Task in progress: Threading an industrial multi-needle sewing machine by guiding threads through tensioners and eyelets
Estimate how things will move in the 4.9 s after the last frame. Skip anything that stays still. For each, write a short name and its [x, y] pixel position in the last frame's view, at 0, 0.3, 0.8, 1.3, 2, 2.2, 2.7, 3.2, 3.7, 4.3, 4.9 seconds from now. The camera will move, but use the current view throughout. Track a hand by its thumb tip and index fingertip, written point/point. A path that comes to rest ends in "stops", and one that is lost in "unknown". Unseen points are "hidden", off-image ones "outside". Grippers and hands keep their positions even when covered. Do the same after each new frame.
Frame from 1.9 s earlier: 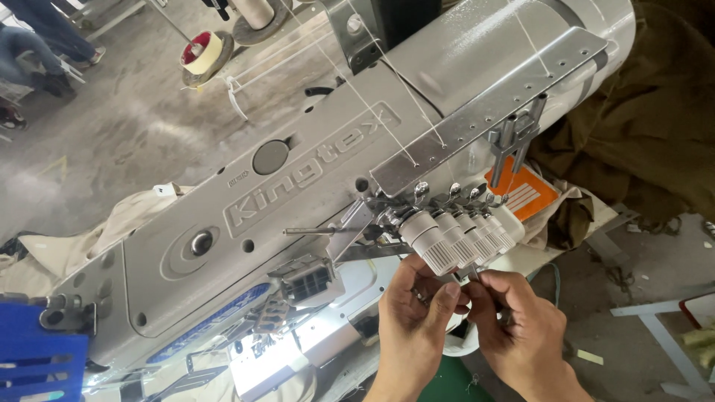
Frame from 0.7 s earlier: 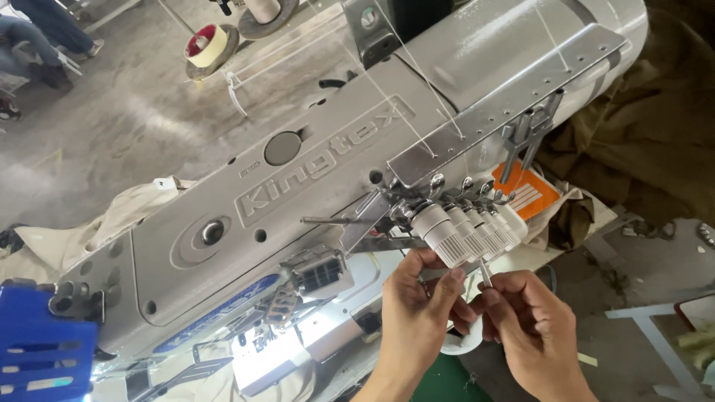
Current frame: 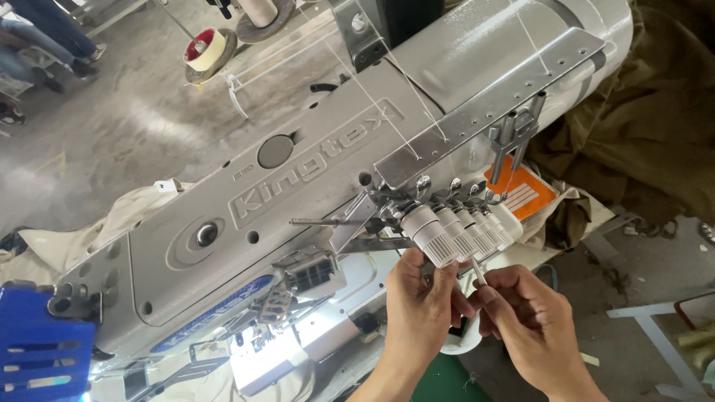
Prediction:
left hand: [453, 256]/[452, 272] [451, 256]/[450, 271] [453, 266]/[448, 254] [458, 284]/[454, 271] [458, 291]/[457, 259] [456, 292]/[450, 258] [453, 295]/[441, 257] [454, 294]/[442, 256] [450, 289]/[438, 253] [449, 287]/[437, 253] [446, 286]/[439, 259]
right hand: [483, 291]/[478, 297] [486, 290]/[481, 297] [484, 287]/[485, 288] [482, 286]/[487, 283] [478, 286]/[477, 278] [478, 288]/[477, 278] [477, 290]/[481, 284] stops

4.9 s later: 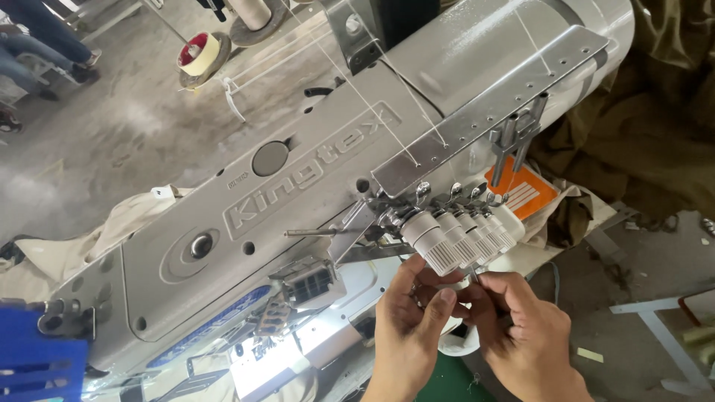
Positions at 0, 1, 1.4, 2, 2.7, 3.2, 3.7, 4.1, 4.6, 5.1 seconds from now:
left hand: [448, 290]/[440, 262] [450, 297]/[436, 264] [452, 295]/[443, 256] [455, 263]/[442, 275] [465, 275]/[457, 279] [471, 285]/[465, 260] [475, 287]/[468, 264] [475, 289]/[469, 268] [473, 288]/[468, 271] [463, 270]/[455, 275]
right hand: [476, 295]/[483, 288] [479, 293]/[483, 281] [476, 296]/[478, 282] [484, 301]/[478, 310] [479, 287]/[481, 282] [475, 291]/[480, 281] [478, 296]/[481, 282] [477, 298]/[481, 281] [475, 294]/[479, 280] [480, 291]/[482, 287]

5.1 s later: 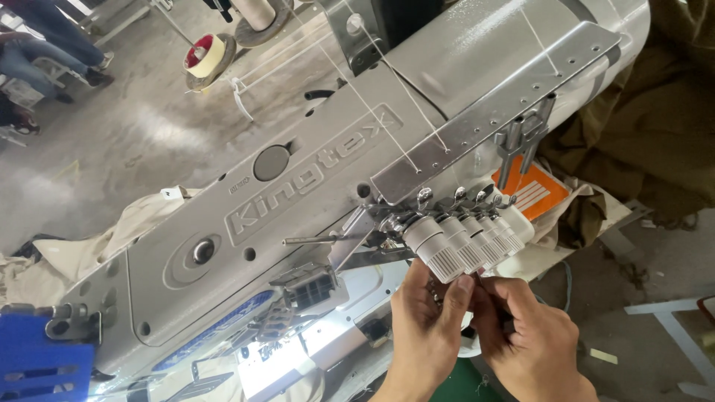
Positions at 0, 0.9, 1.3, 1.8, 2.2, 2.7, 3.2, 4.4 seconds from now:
metal tweezers: [477, 278] [485, 281] [490, 290] [494, 304] [496, 300] [498, 311] [495, 311] [493, 305]
left hand: [467, 277]/[460, 282] [478, 303]/[483, 277] [447, 282]/[445, 270] [451, 267]/[458, 271] [447, 272]/[453, 281] stops
right hand: [486, 297]/[488, 293] [488, 304]/[497, 290] [497, 305]/[488, 317] [496, 305]/[483, 316] [499, 303]/[491, 317] [494, 309]/[487, 319] stops

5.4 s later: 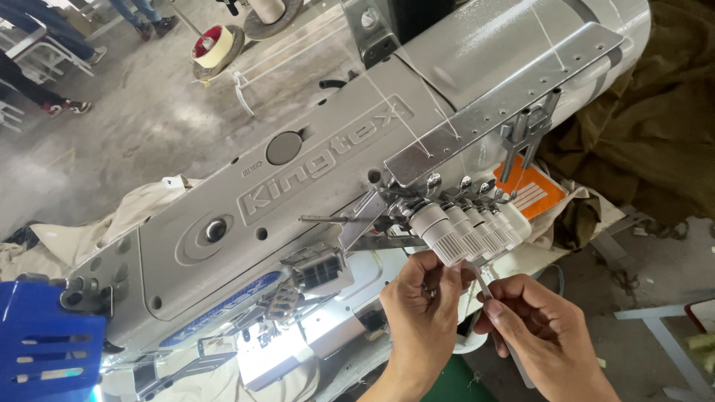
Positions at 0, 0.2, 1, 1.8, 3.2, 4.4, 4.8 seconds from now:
metal tweezers: [489, 296] [488, 295] [482, 270] [482, 274] [479, 287] [474, 277] [473, 278]
left hand: [452, 263]/[450, 278] [454, 263]/[447, 280] [481, 309]/[467, 269] [477, 306]/[466, 270] [465, 284]/[451, 289] [459, 280]/[452, 270] [465, 282]/[460, 268]
right hand: [489, 304]/[481, 310] [487, 302]/[483, 316] [486, 287]/[489, 281] [484, 284]/[485, 284] [474, 294]/[477, 305] [474, 286]/[479, 287] [478, 289]/[482, 281]

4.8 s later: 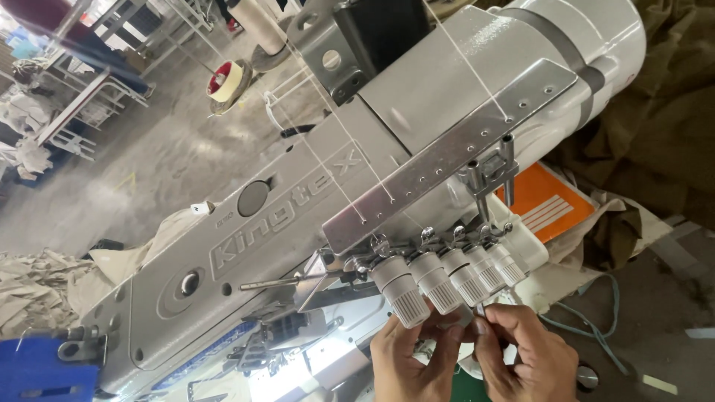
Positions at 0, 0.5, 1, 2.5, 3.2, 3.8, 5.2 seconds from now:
left hand: [460, 324]/[456, 308] [456, 319]/[452, 313] [453, 317]/[451, 319] [451, 293]/[451, 323] [450, 303]/[469, 307] [453, 300]/[468, 306] [468, 323]/[469, 307]
right hand: [485, 325]/[490, 315] [479, 322]/[486, 328] [475, 322]/[485, 327] [484, 334]/[477, 340] [483, 333]/[476, 339] [483, 335]/[477, 339] [482, 325]/[488, 318]

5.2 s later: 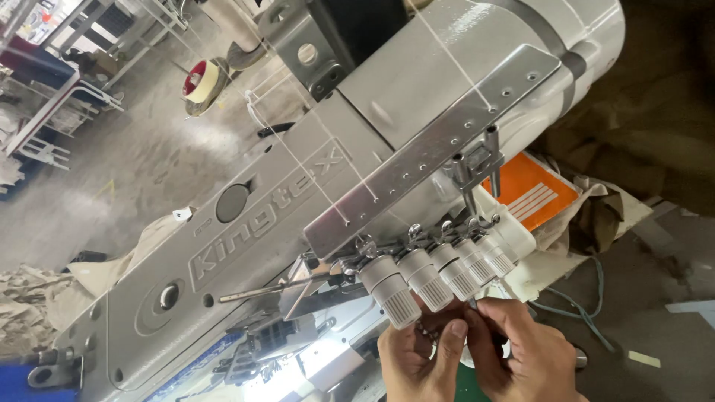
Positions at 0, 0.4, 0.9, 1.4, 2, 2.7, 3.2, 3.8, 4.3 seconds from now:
metal tweezers: [473, 304] [471, 305] [473, 305] [475, 305] [477, 304] [474, 309] [478, 307] [495, 323] [481, 333]
left hand: [460, 319]/[460, 302] [461, 322]/[464, 298] [460, 321]/[461, 301] [468, 344]/[466, 299] [461, 389]/[474, 292] [436, 380]/[449, 282] [427, 373]/[461, 292] [437, 343]/[415, 290] [405, 347]/[394, 316]
right hand: [474, 318]/[480, 311] [473, 321]/[477, 309] [479, 320]/[478, 308] [475, 345]/[480, 309] [476, 347]/[485, 316] [471, 345]/[475, 314] [476, 361]/[479, 310] [501, 347]/[497, 351] [473, 328]/[471, 338]

